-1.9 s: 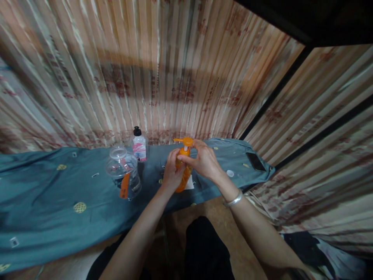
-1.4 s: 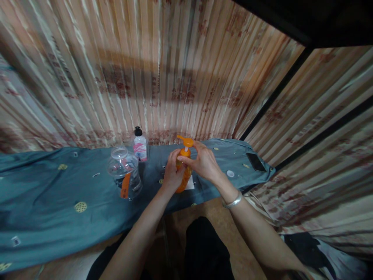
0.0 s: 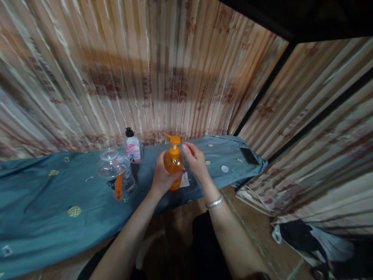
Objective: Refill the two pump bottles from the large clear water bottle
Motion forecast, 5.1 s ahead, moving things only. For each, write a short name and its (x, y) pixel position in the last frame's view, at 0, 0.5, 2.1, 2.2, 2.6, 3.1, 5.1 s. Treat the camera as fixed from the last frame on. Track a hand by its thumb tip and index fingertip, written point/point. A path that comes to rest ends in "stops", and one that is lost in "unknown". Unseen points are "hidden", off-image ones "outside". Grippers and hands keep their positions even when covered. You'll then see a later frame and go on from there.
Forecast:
orange pump bottle: (174, 164) (155, 167) hidden hidden (159, 165) (159, 168) (188, 136)
white tissue: (185, 180) (175, 177) (173, 156) (173, 157) (170, 157) (173, 161) (184, 177)
left hand: (184, 170)/(168, 152) (165, 172)/(150, 154) unknown
right hand: (182, 147)/(180, 144) (177, 176)/(182, 172) (174, 161)/(169, 153) (175, 161)/(170, 152) (169, 174)/(170, 155) (171, 177)/(172, 161) (185, 150)/(197, 138)

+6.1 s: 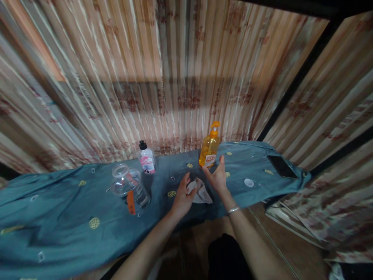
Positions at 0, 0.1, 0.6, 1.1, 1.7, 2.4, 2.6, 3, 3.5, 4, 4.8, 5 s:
small clear bottle with pink label: (147, 160) (147, 160) (147, 160) (147, 163) (173, 195) (168, 218) (166, 222) (164, 220) (167, 217) (167, 218) (166, 215) (164, 214)
black bottle cap: (143, 145) (143, 145) (143, 145) (143, 146) (175, 170) (160, 193) (155, 197) (158, 200) (160, 199) (158, 203) (184, 179) (213, 181)
left hand: (195, 188)/(190, 174) (191, 196)/(186, 180) (166, 215)/(165, 202) (160, 219)/(161, 205) (180, 222)/(157, 190) (177, 232)/(163, 198) (174, 237)/(162, 202) (170, 236)/(157, 202) (169, 238)/(156, 203) (169, 241)/(159, 205) (168, 240)/(157, 203) (166, 238)/(155, 203)
right hand: (203, 166)/(220, 155) (196, 171)/(212, 157) (159, 170)/(168, 154) (139, 151)/(142, 146) (167, 173)/(173, 175) (154, 195)/(159, 197) (154, 201)/(157, 187) (156, 202)/(159, 189) (159, 203)/(164, 177) (162, 207)/(161, 184) (184, 183)/(185, 168) (209, 182)/(209, 174)

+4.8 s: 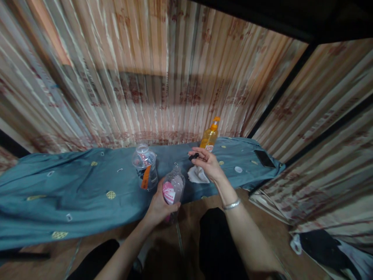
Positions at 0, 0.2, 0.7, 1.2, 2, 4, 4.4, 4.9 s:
white tissue: (198, 176) (198, 176) (198, 176) (195, 174) (191, 171) stops
small clear bottle with pink label: (173, 189) (172, 189) (172, 187) (168, 186) (169, 181) (196, 161) (197, 157) (194, 156)
black bottle cap: (194, 156) (212, 164) (220, 170) stops
large clear water bottle with orange handle: (146, 167) (146, 167) (146, 167) (146, 167) (146, 167) hidden (161, 166) (177, 165)
left hand: (179, 202)/(167, 179) (178, 201)/(165, 179) (178, 197)/(164, 177) (175, 196)/(162, 176) (179, 189)/(163, 172) unknown
right hand: (192, 161)/(192, 151) (208, 166)/(208, 160) (208, 171)/(209, 165) (202, 175)/(200, 168) (182, 195)/(177, 177) (191, 173)/(195, 167) (189, 170)/(190, 165) (184, 165)/(184, 164)

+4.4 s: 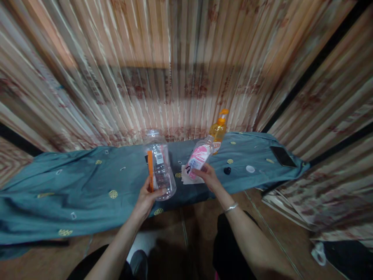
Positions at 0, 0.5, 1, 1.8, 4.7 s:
small clear bottle with pink label: (201, 156) (197, 155) (208, 149) (202, 157) (192, 164)
large clear water bottle with orange handle: (159, 167) (176, 166) (186, 158) (169, 163) (144, 170)
left hand: (167, 189)/(160, 175) (182, 188)/(174, 173) (177, 174)/(180, 172) (155, 173)/(163, 172) (125, 175)/(124, 174)
right hand: (191, 170)/(193, 164) (185, 165)/(187, 163) (193, 158)/(192, 156) (198, 169)/(204, 158) (199, 173)/(200, 162)

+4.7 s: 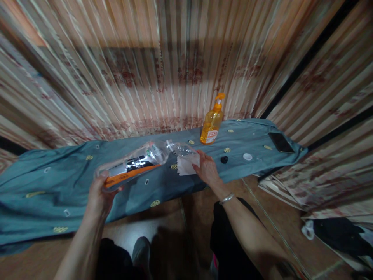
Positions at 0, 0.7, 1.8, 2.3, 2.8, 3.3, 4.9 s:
left hand: (112, 171)/(112, 170) (109, 171)/(109, 171) (106, 171)/(103, 164) (104, 171)/(100, 162) stops

